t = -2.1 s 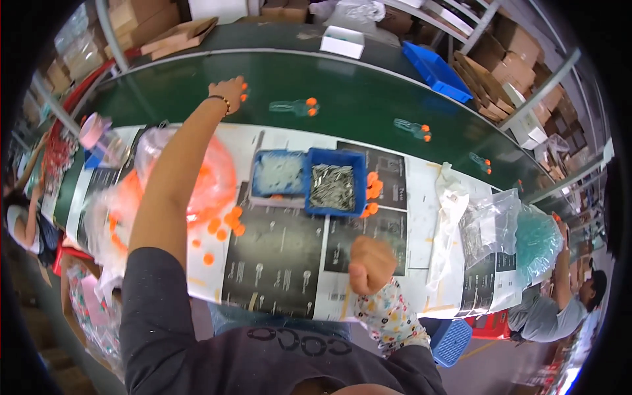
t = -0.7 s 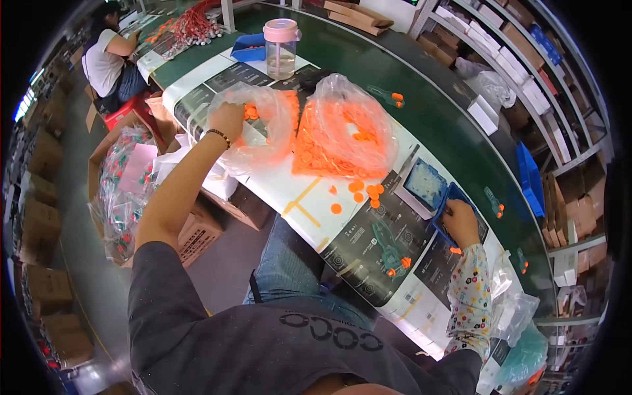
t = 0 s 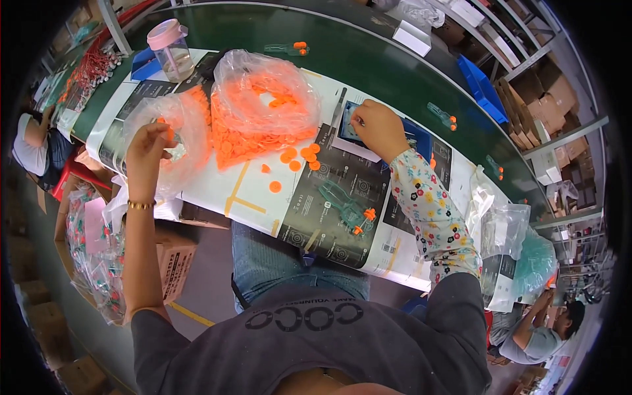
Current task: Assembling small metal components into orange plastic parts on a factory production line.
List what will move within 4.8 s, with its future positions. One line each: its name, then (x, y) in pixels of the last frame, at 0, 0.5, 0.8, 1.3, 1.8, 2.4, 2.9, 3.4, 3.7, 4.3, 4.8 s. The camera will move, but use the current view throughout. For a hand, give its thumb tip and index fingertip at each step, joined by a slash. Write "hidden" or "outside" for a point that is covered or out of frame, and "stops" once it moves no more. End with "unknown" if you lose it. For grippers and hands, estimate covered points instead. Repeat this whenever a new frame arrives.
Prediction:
translucent green toy body with orange wheels: (346, 206) (346, 206) (346, 206) (346, 206) (346, 206) (346, 206) (346, 206) (346, 206) (346, 206) (346, 206) (354, 218)
orange plastic disc: (163, 125) (326, 160) (342, 174) (344, 183) (360, 202) (353, 194) (342, 196) (336, 199) (339, 217) (374, 207) (358, 208)
thin metal axle pin: hidden (350, 158) (351, 173) (345, 182) (352, 202) (346, 192) (336, 195) hidden hidden hidden hidden
orange plastic disc: hidden hidden hidden hidden hidden (320, 149) (321, 188) (330, 197) (338, 212) (373, 204) (365, 207)
small dark-handled screwdriver: hidden (395, 178) (387, 196) (380, 208) (397, 210) (388, 202) (376, 207) (363, 218) (368, 222) (408, 211) (396, 215)
left hand: (165, 136)/(166, 126) (316, 160)/(321, 150) (327, 169)/(337, 166) (332, 183)/(337, 174) (266, 99)/(265, 96) (308, 149)/(310, 140) (317, 186)/(318, 184) (321, 194)/(326, 189) (331, 206)/(335, 202) (371, 218)/(370, 200) (351, 228)/(359, 193)
right hand: (355, 121)/(358, 121) (362, 160)/(364, 158) (359, 177)/(361, 173) (351, 188)/(356, 186) (367, 200)/(365, 200) (360, 195)/(359, 194) (346, 201)/(347, 199) (341, 204)/(345, 199) (346, 219)/(350, 209) (379, 209)/(378, 203) (360, 209)/(365, 204)

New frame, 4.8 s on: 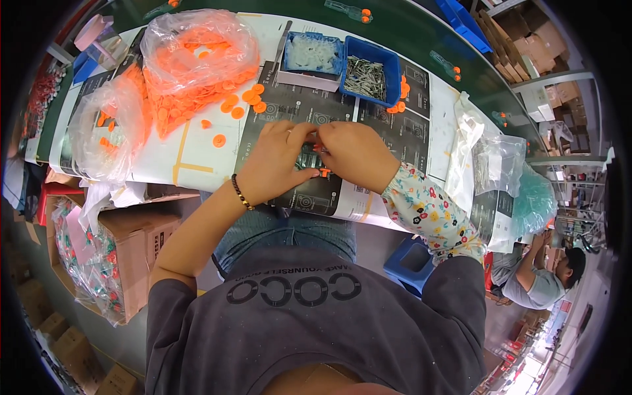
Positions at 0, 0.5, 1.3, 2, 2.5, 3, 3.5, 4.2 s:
translucent green toy body with orange wheels: (312, 159) (306, 163) (308, 161) (309, 162) (310, 163) (311, 165) outside (105, 26)
orange plastic disc: (319, 147) (318, 153) (320, 153) (322, 154) (321, 152) (288, 53) outside outside
orange plastic disc: (322, 144) (317, 148) (318, 148) (320, 148) (319, 146) (289, 50) outside outside
small dark-handled screwdriver: (359, 149) (342, 156) (327, 152) (325, 152) hidden hidden hidden hidden
translucent green toy body with orange wheels: (349, 11) (349, 11) (349, 11) (349, 11) (349, 11) (349, 11) (349, 11) outside
left hand: (314, 171)/(315, 130) (308, 175)/(314, 147) (311, 176)/(313, 148) (311, 177)/(315, 149) (311, 177)/(314, 150) (309, 174)/(313, 150) (259, 6)/outside outside
right hand: (321, 148)/(326, 142) (370, 104)/(357, 140) (384, 124)/(351, 148) (389, 123)/(358, 152) (372, 129)/(350, 156) (345, 132)/(336, 154) (440, 108)/(418, 128) (387, 110)/(390, 118)

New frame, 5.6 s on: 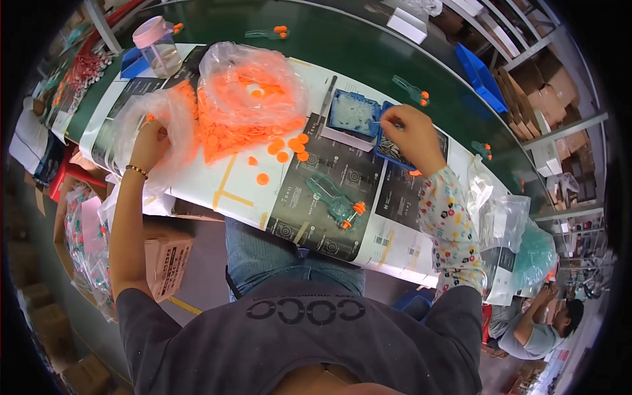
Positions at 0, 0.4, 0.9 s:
left hand: (168, 135)/(167, 129) (169, 142)/(167, 135) (294, 144)/(304, 131)
right hand: (389, 124)/(391, 121) (352, 116)/(355, 115) (348, 154)/(350, 150)

